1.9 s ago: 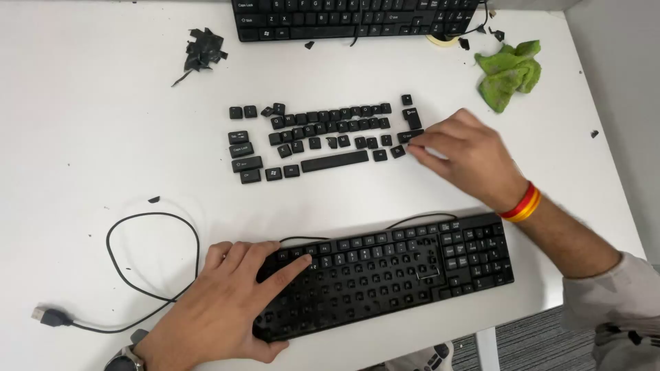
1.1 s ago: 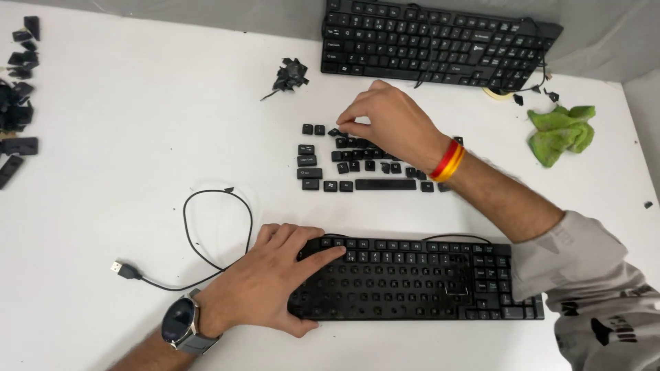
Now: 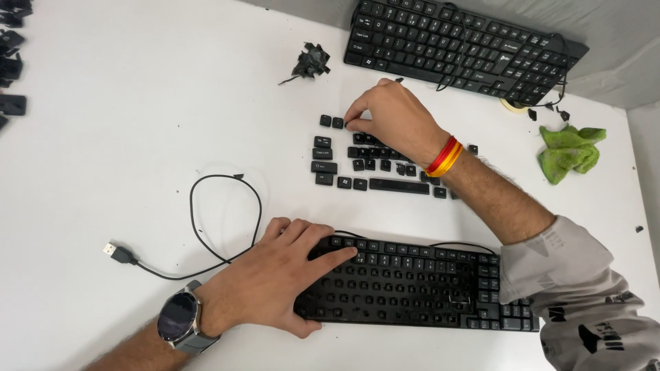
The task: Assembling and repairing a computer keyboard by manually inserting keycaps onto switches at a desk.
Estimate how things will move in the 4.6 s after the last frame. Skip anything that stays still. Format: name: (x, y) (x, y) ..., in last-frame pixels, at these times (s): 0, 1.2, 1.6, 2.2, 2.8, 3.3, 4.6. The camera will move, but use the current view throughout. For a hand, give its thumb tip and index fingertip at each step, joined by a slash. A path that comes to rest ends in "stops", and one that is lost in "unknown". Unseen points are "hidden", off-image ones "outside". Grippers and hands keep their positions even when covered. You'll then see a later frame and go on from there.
left hand: (311, 332)/(348, 252) (313, 337)/(349, 255) (310, 330)/(345, 249) (309, 326)/(346, 247) (307, 326)/(346, 246) (305, 324)/(343, 244) (335, 230)/(346, 212)
right hand: (349, 130)/(349, 121) (355, 135)/(355, 112) (363, 121)/(360, 98) (363, 124)/(365, 106) (352, 126)/(352, 109) (365, 121)/(368, 105) (350, 244)/(349, 229)

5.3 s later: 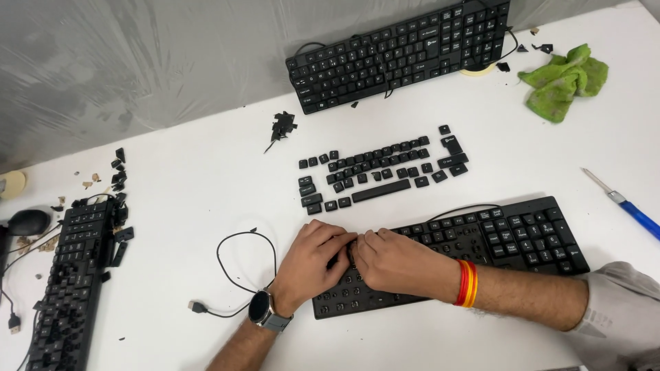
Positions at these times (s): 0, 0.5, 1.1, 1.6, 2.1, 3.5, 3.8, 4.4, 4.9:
black keycap 4: hidden hidden (355, 255) (356, 250) (358, 245) (351, 241) stops
left hand: (346, 251)/(352, 237) (349, 254)/(354, 238) (346, 254)/(353, 239) (347, 257)/(358, 240) (356, 256)/(349, 241) (352, 253)/(346, 231) (350, 252)/(344, 235) (354, 268)/(366, 257) (351, 269)/(361, 259)
right hand: (372, 256)/(370, 245) (370, 251)/(368, 242) (366, 263)/(370, 252) (374, 253)/(383, 252) (363, 245)/(366, 242) (360, 254)/(357, 243) (359, 254)/(362, 237) (361, 255)/(369, 239) (361, 252)/(373, 239)

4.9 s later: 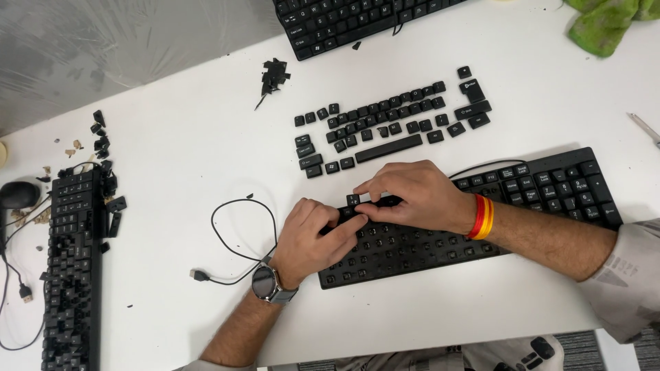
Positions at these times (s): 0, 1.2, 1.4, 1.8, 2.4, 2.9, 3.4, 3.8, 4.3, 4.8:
black keycap 4: (353, 200) (356, 109) (341, 95) (336, 103) stops
left hand: (351, 229)/(361, 220) (347, 227)/(346, 216) (348, 229)/(341, 225) (346, 230)/(337, 226) (345, 230)/(337, 226) (349, 229)/(339, 216) (348, 212)/(346, 196) (347, 207)/(346, 191) stops
right hand: (361, 212)/(374, 198) (365, 116)/(359, 103) (349, 101)/(344, 88) (339, 102)/(335, 93) (336, 107)/(333, 101) (363, 147)/(360, 139) (365, 218)/(360, 203) (377, 207)/(366, 198) (369, 208)/(361, 194) (364, 212)/(358, 194)

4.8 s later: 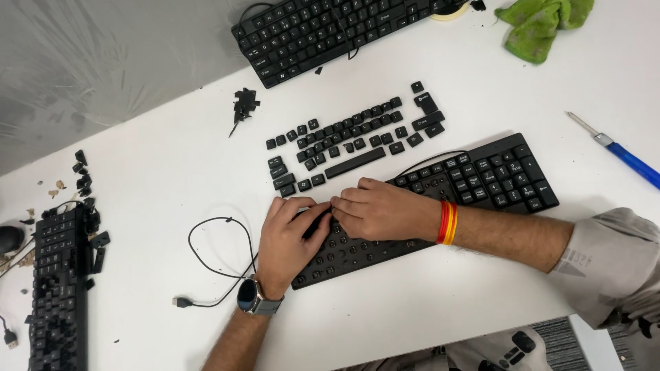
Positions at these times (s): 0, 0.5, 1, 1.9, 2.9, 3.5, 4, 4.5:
black keycap 5: hidden hidden (341, 218) (337, 213) (327, 109) (328, 115) (326, 115) (325, 119)
left hand: (328, 218)/(326, 204) (324, 218)/(326, 204) (342, 230)/(335, 216) (334, 229)/(334, 217) (340, 241)/(335, 235) stops
right hand: (346, 224)/(339, 208) (341, 218)/(339, 208) (348, 225)/(345, 214) (348, 229)/(345, 216) (334, 114)/(331, 106) (331, 106)/(329, 99) (328, 115)/(328, 111) (327, 120)/(329, 115)

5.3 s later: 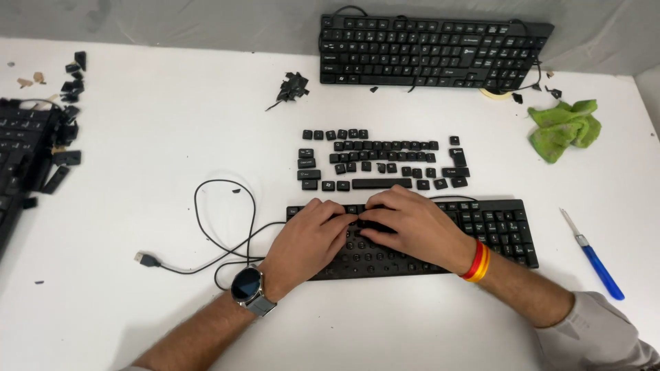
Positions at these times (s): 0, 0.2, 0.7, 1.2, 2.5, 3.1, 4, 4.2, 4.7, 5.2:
black keycap 6: hidden hidden hidden hidden (360, 231) (359, 231) (358, 234) (357, 233) (386, 148) (373, 131)
left hand: (346, 233)/(353, 219) (344, 235)/(353, 218) (343, 237)/(356, 219) (343, 238)/(356, 221) (354, 235)/(356, 226) (356, 240)/(355, 232) (354, 242)/(355, 232) (354, 242)/(355, 231) (354, 246)/(355, 234) (353, 250)/(352, 240)
right hand: (366, 238)/(365, 220) (367, 235)/(366, 217) (376, 230)/(374, 223) (375, 231)/(369, 218) (369, 245)/(367, 228) (369, 251)/(368, 232) (371, 247)/(368, 233) (370, 245)/(367, 233) (391, 156)/(390, 144) (378, 138)/(378, 131)

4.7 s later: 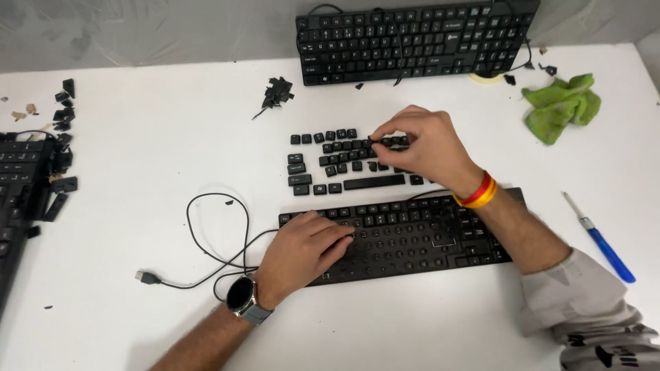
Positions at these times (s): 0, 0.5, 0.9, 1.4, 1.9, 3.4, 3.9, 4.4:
black keycap 6: (372, 141) (360, 125) stops
black keycap 7: hidden hidden hidden hidden (366, 218) (366, 218) (365, 221) (359, 229)
right hand: (377, 149)/(376, 137) (364, 132)/(364, 124) (359, 124)/(359, 118) (369, 168)/(365, 156) (374, 228)/(368, 211) (375, 222)/(379, 210) (371, 224)/(364, 214) (365, 234)/(360, 225)

